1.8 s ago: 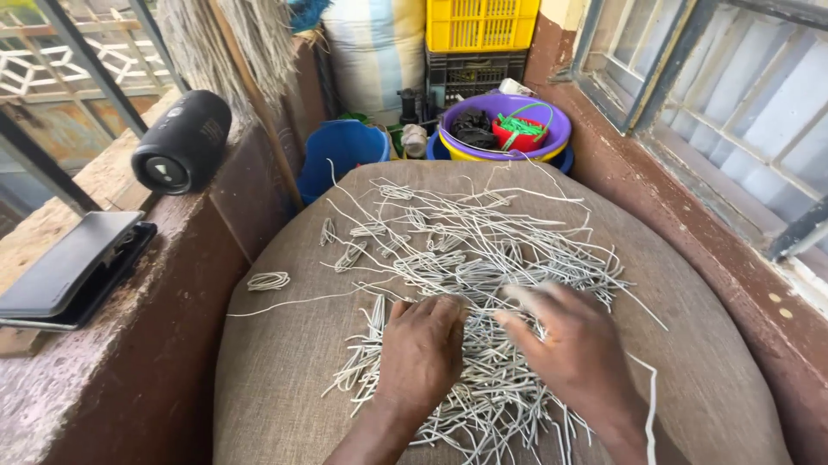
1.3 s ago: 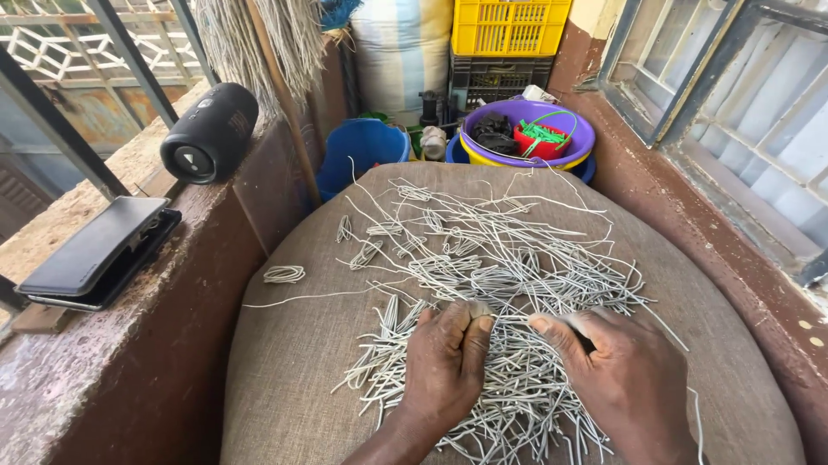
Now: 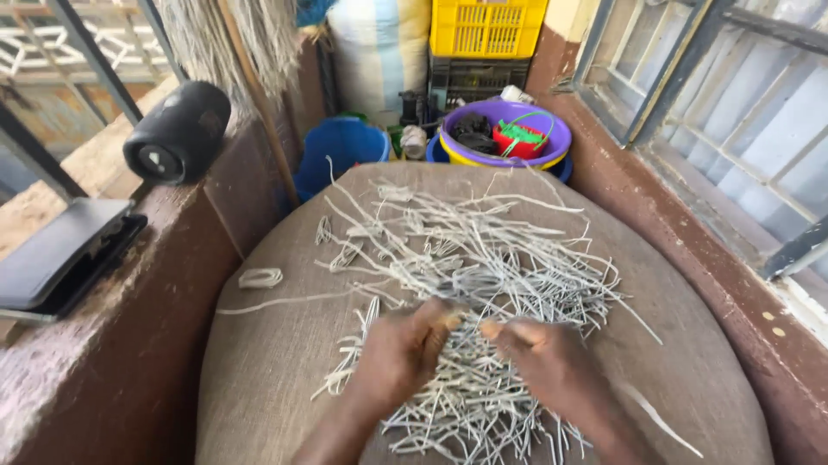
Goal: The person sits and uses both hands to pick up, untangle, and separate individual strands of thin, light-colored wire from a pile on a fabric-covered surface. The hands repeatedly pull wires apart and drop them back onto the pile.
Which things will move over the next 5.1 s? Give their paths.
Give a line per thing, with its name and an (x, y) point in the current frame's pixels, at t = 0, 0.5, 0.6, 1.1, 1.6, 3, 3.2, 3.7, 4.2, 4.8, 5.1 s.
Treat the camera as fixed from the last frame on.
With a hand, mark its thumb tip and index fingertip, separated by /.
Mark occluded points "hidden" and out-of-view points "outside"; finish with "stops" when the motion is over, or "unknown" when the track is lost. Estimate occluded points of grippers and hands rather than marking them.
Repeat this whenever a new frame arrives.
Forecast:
long thin white wire strand: (474, 319) (479, 325) (480, 319) (480, 319) (480, 318) (490, 311) (485, 306) (465, 314) (460, 309) (468, 317) (469, 317)
left hand: (449, 319)/(463, 313) (472, 326)/(492, 319) (459, 323)/(469, 323) (465, 321)/(473, 320) (447, 319)/(462, 312) (466, 319)/(452, 352) (461, 313)/(454, 279) (450, 306)/(451, 332) (451, 309)/(442, 336) (468, 326)/(466, 342) (475, 327)/(463, 350)
right hand: (491, 337)/(487, 351) (488, 340)/(484, 383) (499, 328)/(500, 350) (500, 330)/(503, 360) (502, 319)/(551, 359) (515, 307)/(508, 325) (510, 310)/(514, 324) (479, 339)/(477, 309) (549, 330)/(535, 320) (534, 373)/(534, 372) (537, 360)/(547, 373)

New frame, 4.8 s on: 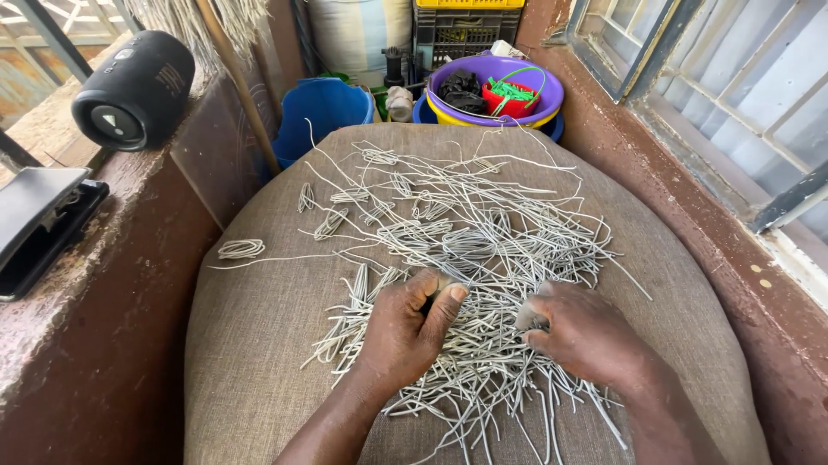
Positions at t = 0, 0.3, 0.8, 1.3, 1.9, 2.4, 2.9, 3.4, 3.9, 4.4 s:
long thin white wire strand: (461, 282) (461, 281) (431, 324) hidden hidden hidden hidden hidden hidden hidden
thin grey-white wire strand: hidden hidden hidden (529, 283) (498, 283) (478, 281) (489, 280) (478, 280) (477, 284) (485, 284)
left hand: (461, 290)/(459, 307) (468, 291)/(457, 315) (462, 300)/(455, 258) (483, 300)/(493, 310) (467, 295)/(483, 322) (464, 304)/(494, 306) (473, 295)/(460, 322) (459, 286)/(443, 316) (464, 292)/(454, 320) (465, 305)/(464, 328)
right hand: (527, 337)/(527, 336) (531, 324)/(541, 336) (531, 327)/(540, 340) (539, 287)/(537, 295) (522, 281)/(511, 256) (489, 279)/(475, 332) (513, 275)/(518, 265) (503, 294)/(498, 281) (496, 304)/(499, 285) (514, 276)/(504, 284)

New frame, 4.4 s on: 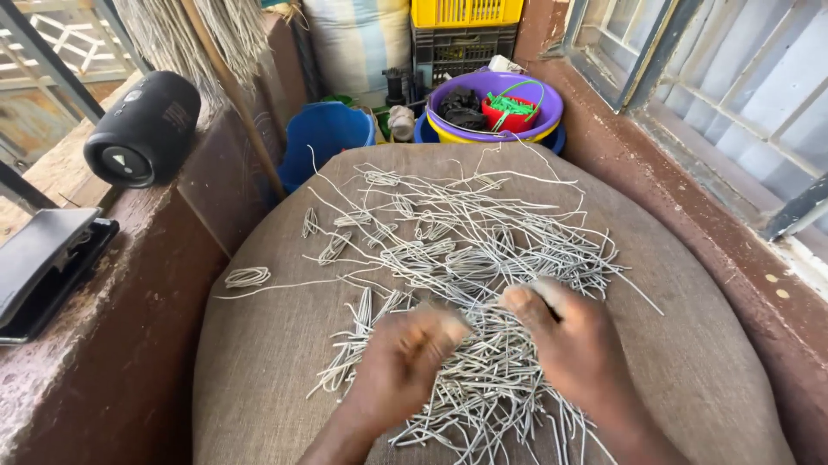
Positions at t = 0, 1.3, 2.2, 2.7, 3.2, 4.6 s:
thin grey-white wire strand: (485, 306) (508, 306) (464, 326) (471, 304) (484, 301) (481, 312)
left hand: (464, 331)/(465, 354) (481, 337)/(491, 316) (456, 328)/(459, 321) (455, 316)/(457, 321) (466, 323)/(466, 326) (467, 331)/(464, 357)
right hand: (514, 297)/(506, 303) (529, 299)/(516, 289) (459, 327)/(492, 376) (495, 301)/(505, 351) (503, 289)/(511, 337) (496, 319)/(506, 303)

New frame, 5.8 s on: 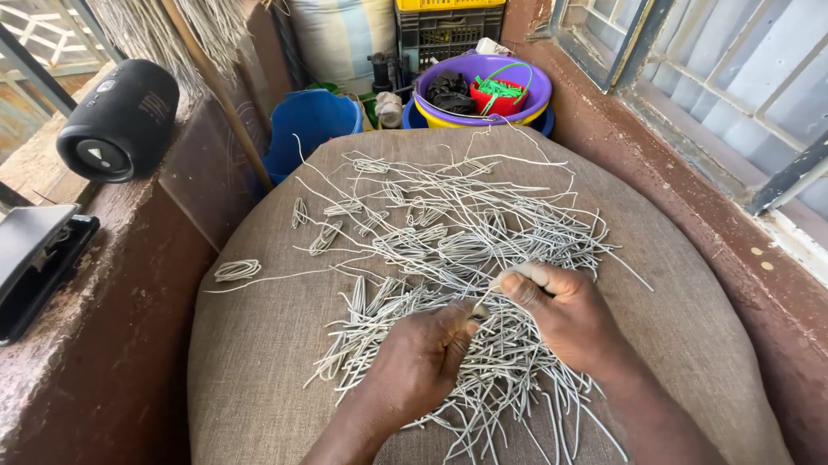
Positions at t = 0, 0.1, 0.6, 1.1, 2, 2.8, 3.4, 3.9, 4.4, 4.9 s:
thin grey-white wire strand: (488, 294) (489, 294) (478, 294) (483, 300) (472, 311) (479, 321) (488, 311) (475, 301) (468, 292) (497, 300)
left hand: (477, 325)/(484, 326) (480, 325)/(499, 324) (462, 306)/(463, 325) (464, 313)/(480, 320) (473, 322)/(480, 323) (482, 339)/(482, 331) (459, 328)/(463, 344) (453, 307)/(453, 325) (444, 301)/(445, 320) (464, 320)/(468, 332)
right hand: (504, 284)/(491, 285) (508, 282)/(493, 285) (503, 288)/(492, 297) (507, 271)/(506, 314) (470, 287)/(484, 337) (482, 283)/(489, 323) (522, 285)/(514, 307) (504, 309)/(490, 326) (496, 277)/(493, 319) (530, 278)/(516, 276)

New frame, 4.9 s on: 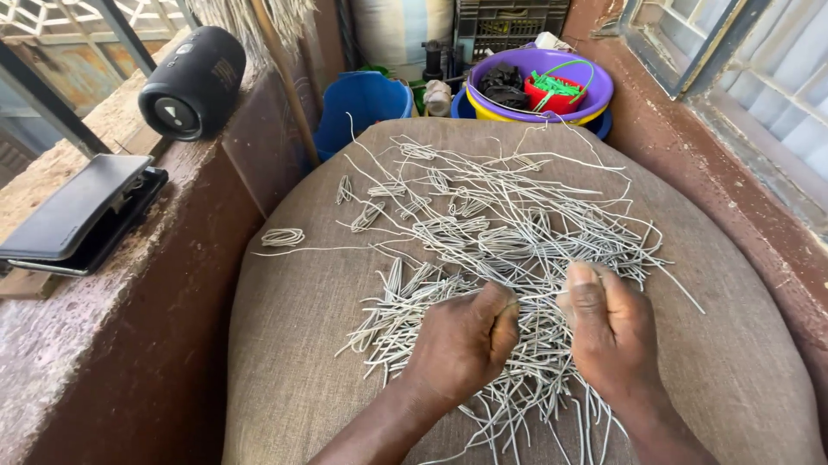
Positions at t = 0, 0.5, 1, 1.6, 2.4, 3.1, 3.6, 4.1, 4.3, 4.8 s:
thin grey-white wire strand: (540, 294) (512, 289) (508, 294) (508, 290) (527, 313) (521, 306) (539, 293) hidden hidden hidden
left hand: (505, 309)/(507, 321) (498, 300)/(502, 310) (501, 299)/(510, 304) (496, 295)/(502, 307) (531, 324)/(526, 297) (519, 313)/(514, 320) (513, 309)/(516, 312) (470, 270)/(480, 275) (477, 276)/(480, 284) (477, 283)/(489, 277)
right hand: (578, 276)/(560, 273) (535, 278)/(519, 322) (521, 283)/(518, 326) (525, 278)/(514, 316) (534, 278)/(530, 312) (506, 297)/(501, 341) (584, 262)/(573, 299) (608, 248)/(580, 282) (645, 235)/(611, 260) (570, 261)/(584, 254)

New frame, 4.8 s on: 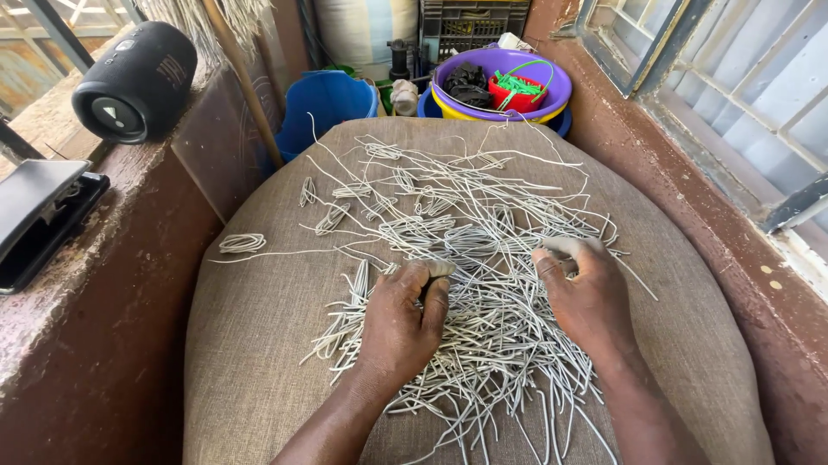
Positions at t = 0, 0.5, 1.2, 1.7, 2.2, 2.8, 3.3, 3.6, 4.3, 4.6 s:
long kinked white wire strand: hidden (549, 246) (616, 227) (621, 216) (464, 311) (574, 318) (598, 351) (635, 325) (657, 299) (629, 322)
left hand: (442, 280)/(454, 274) (454, 290)/(460, 281) (458, 296)/(464, 288) (426, 264)/(405, 226) (401, 254)/(429, 260) (402, 256)/(429, 250) (440, 272)/(462, 259) (436, 269)/(436, 279) (458, 290)/(457, 288) (450, 293)/(453, 298)
right hand: (532, 255)/(546, 248) (551, 252)/(543, 241) (619, 226)/(602, 232) (656, 226)/(630, 231) (512, 324)/(497, 335) (669, 226)/(694, 243) (465, 315)/(467, 258) (518, 289)/(509, 256) (498, 299)/(508, 282) (508, 285)/(489, 309)

